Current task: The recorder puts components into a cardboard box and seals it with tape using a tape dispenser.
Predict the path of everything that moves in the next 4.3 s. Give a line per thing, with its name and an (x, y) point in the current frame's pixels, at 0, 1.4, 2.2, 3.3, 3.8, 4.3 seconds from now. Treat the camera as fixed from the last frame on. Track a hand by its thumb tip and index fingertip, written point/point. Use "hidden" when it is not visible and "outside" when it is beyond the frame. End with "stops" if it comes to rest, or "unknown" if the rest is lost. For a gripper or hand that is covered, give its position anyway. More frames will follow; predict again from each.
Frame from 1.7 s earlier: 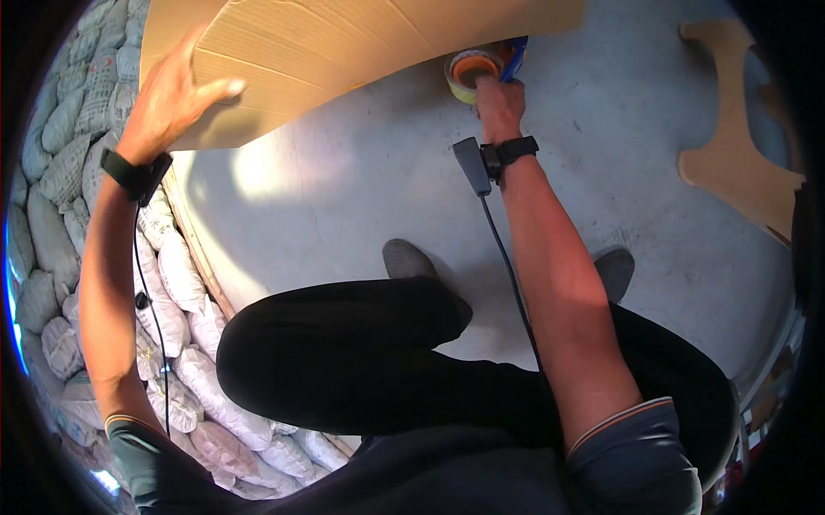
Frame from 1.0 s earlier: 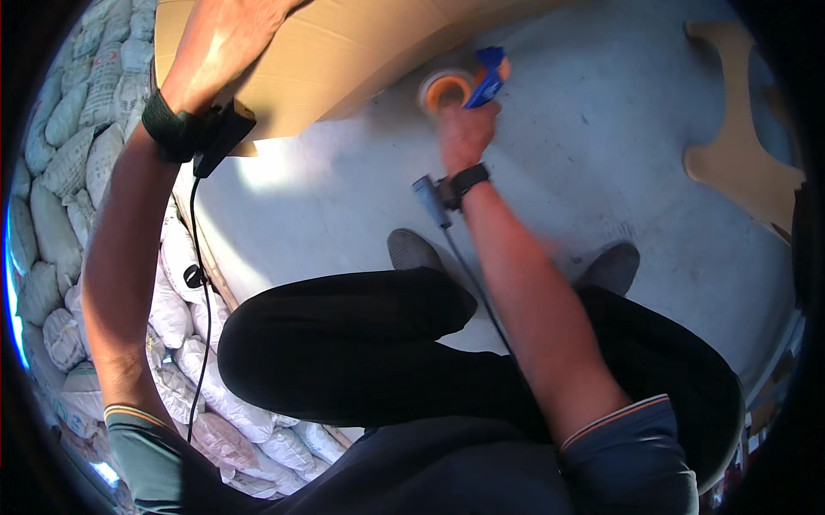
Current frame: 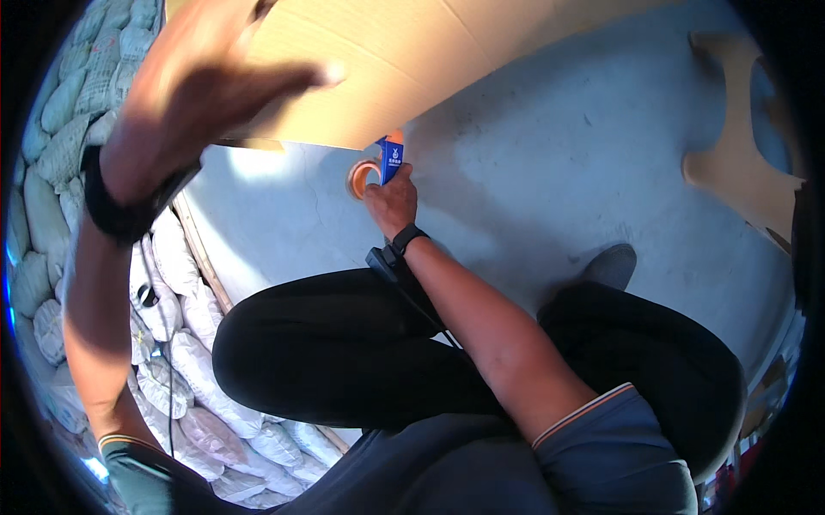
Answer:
large cardboard box: (374, 51) (319, 137) (392, 130) (356, 213) (473, 128) hidden
blue and orange tape dispenser: (379, 167) (382, 149) (446, 138) (363, 134) (376, 121) (454, 102)
left hand: (314, 61)/outside (339, 116)/(333, 74) (345, 87)/(286, 77) (247, 154)/(233, 110) (218, 68)/(212, 45) unknown
right hand: (379, 182)/(396, 169) (369, 167)/(389, 160) (421, 145)/(448, 148) (358, 139)/(381, 130) (358, 139)/(382, 134) (430, 112)/(449, 118)

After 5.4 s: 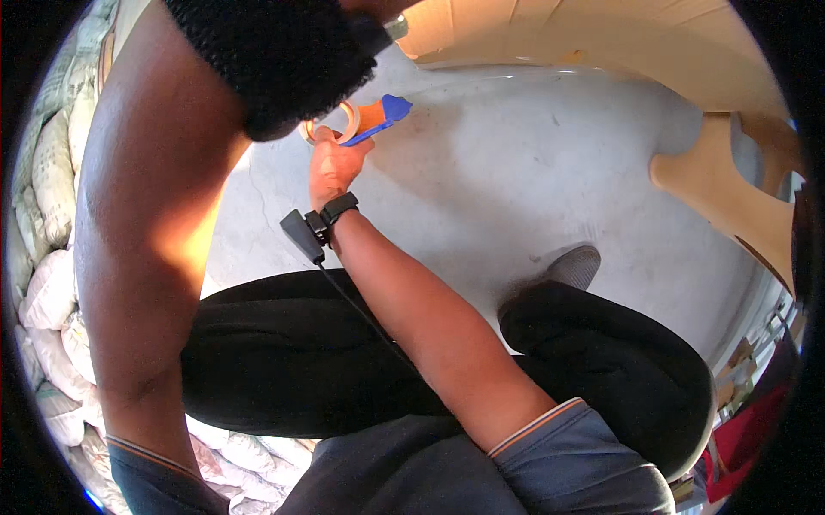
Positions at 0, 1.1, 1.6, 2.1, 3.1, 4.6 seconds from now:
blue and orange tape dispenser: (355, 121) (402, 108) (343, 126) (454, 127) (548, 259) (601, 186)
right hand: (322, 124)/(348, 126) (408, 111)/(414, 112) (336, 103)/(345, 112) (464, 117)/(470, 100) (562, 267)/(557, 249) (620, 190)/(610, 178)

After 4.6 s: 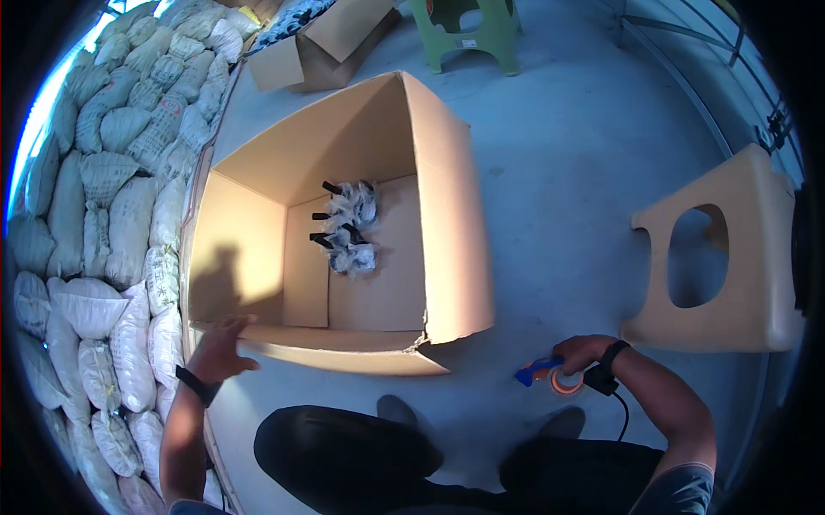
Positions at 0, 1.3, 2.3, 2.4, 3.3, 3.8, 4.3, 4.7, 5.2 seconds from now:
large cardboard box: (346, 232) (228, 187) (186, 210) (189, 207) (185, 215) (183, 218) (193, 220) (198, 221) (210, 225)
blue and orange tape dispenser: (552, 373) (543, 360) (533, 359) (540, 358) (496, 305) (478, 285) (370, 197) (367, 188) (364, 177)
left hand: (255, 365)/(252, 320) (122, 294)/(120, 276) (101, 315)/(100, 298) (104, 314)/(104, 296) (110, 329)/(110, 317) (106, 326)/(109, 323) (118, 327)/(116, 317) (118, 321)/(120, 313) (130, 332)/(128, 319)
right hand: (567, 373)/(563, 364) (564, 359)/(553, 349) (551, 362)/(542, 347) (559, 362)/(551, 347) (514, 315)/(505, 306) (493, 296)/(474, 283) (378, 214)/(364, 205) (374, 206)/(360, 196) (375, 197)/(357, 189)

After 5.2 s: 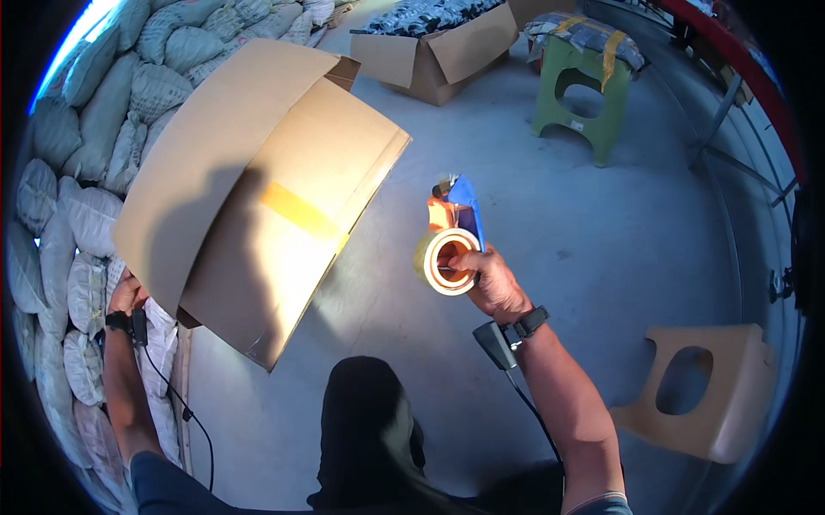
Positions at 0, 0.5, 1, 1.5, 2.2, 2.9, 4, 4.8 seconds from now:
large cardboard box: (258, 200) (273, 218) (235, 227) (329, 207) (295, 212) (285, 213) (288, 205) (273, 211)
blue and orange tape dispenser: (450, 238) (448, 235) (365, 237) (344, 243) (387, 216) (404, 220) (397, 227) (321, 331)
left hand: (143, 279)/(144, 265) (155, 283)/(156, 266) (122, 278)/(123, 261) (334, 154)/(360, 129) (382, 161)/(385, 153) (383, 183)/(409, 161) (388, 189)/(400, 167) (359, 152)/(361, 133)
right hand: (455, 261)/(438, 245) (443, 257)/(436, 238) (364, 261)/(366, 224) (343, 269)/(373, 220) (387, 233)/(390, 219) (411, 239)/(405, 226) (402, 247)/(399, 242) (322, 348)/(332, 347)

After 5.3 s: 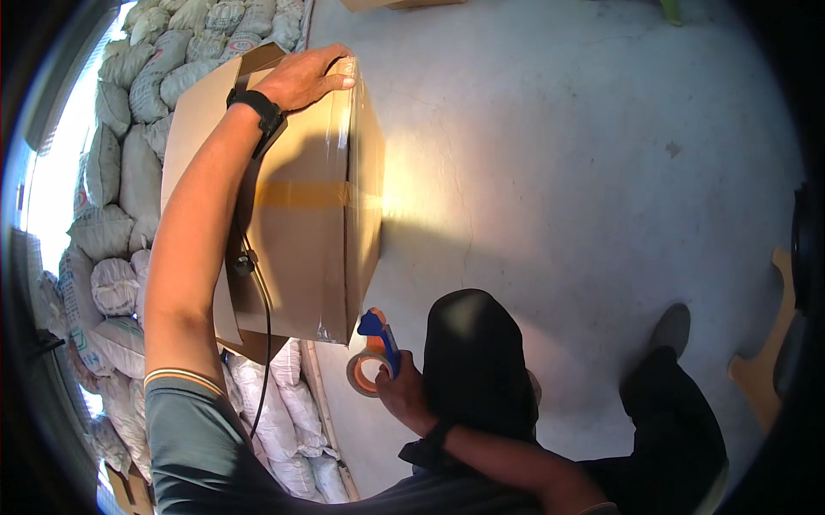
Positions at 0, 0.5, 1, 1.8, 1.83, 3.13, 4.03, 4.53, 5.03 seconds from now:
large cardboard box: (281, 200) (274, 197) (285, 187) (326, 148) (324, 146) (404, 124) (416, 143) (408, 149) (401, 149)
blue and orange tape dispenser: (373, 355) (351, 354) (355, 352) (455, 281) (464, 285) (524, 329) (527, 301) (510, 343) (565, 336)
left hand: (351, 80)/(346, 58) (320, 109)/(336, 56) (210, 316)/(172, 258) (208, 195)/(132, 138) (204, 195)/(129, 138) (434, 231)/(379, 92) (452, 256)/(444, 171) (435, 242)/(411, 170) (430, 248)/(408, 182)
right hand: (382, 371)/(392, 362) (357, 371)/(369, 363) (364, 368)/(372, 361) (451, 312)/(445, 303) (462, 316)/(455, 306) (516, 349)/(503, 331) (532, 326)/(525, 310) (525, 341)/(512, 317) (561, 362)/(544, 314)

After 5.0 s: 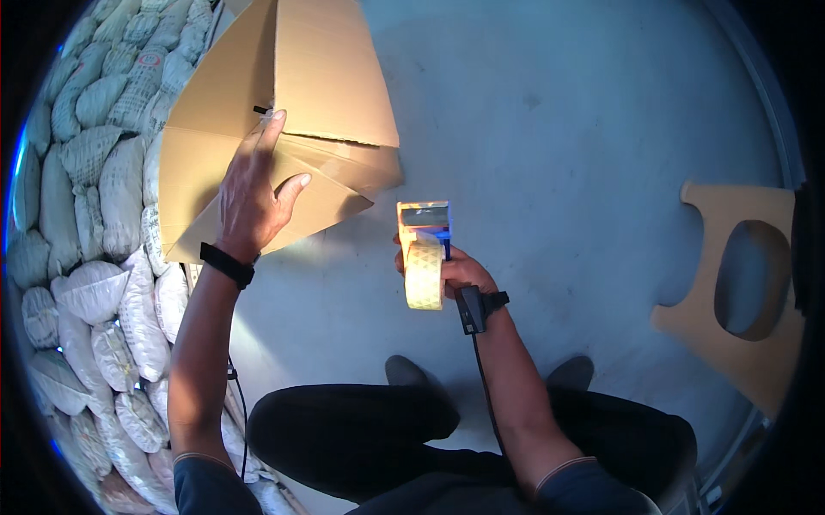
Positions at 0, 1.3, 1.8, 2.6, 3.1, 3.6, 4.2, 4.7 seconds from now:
large cardboard box: (277, 129) (288, 130) (288, 130) (308, 156) (322, 179) (363, 143) (379, 144) (274, 126)
blue and orange tape dispenser: (424, 251) (462, 242) (462, 240) (474, 240) (523, 233) (488, 261) (426, 274) (430, 268)
left hand: (293, 173)/(275, 116) (374, 210)/(380, 197) (331, 263)/(322, 249) (313, 144)/(290, 128) (245, 323)/(256, 284) (272, 234)/(262, 214) (402, 37)/(379, 16) (141, 154)/(139, 137)
right hand: (426, 271)/(402, 239) (458, 264)/(442, 237) (456, 262)/(445, 234) (469, 259)/(460, 231) (510, 236)/(501, 219) (482, 285)/(476, 272) (437, 294)/(424, 285) (440, 289)/(426, 278)

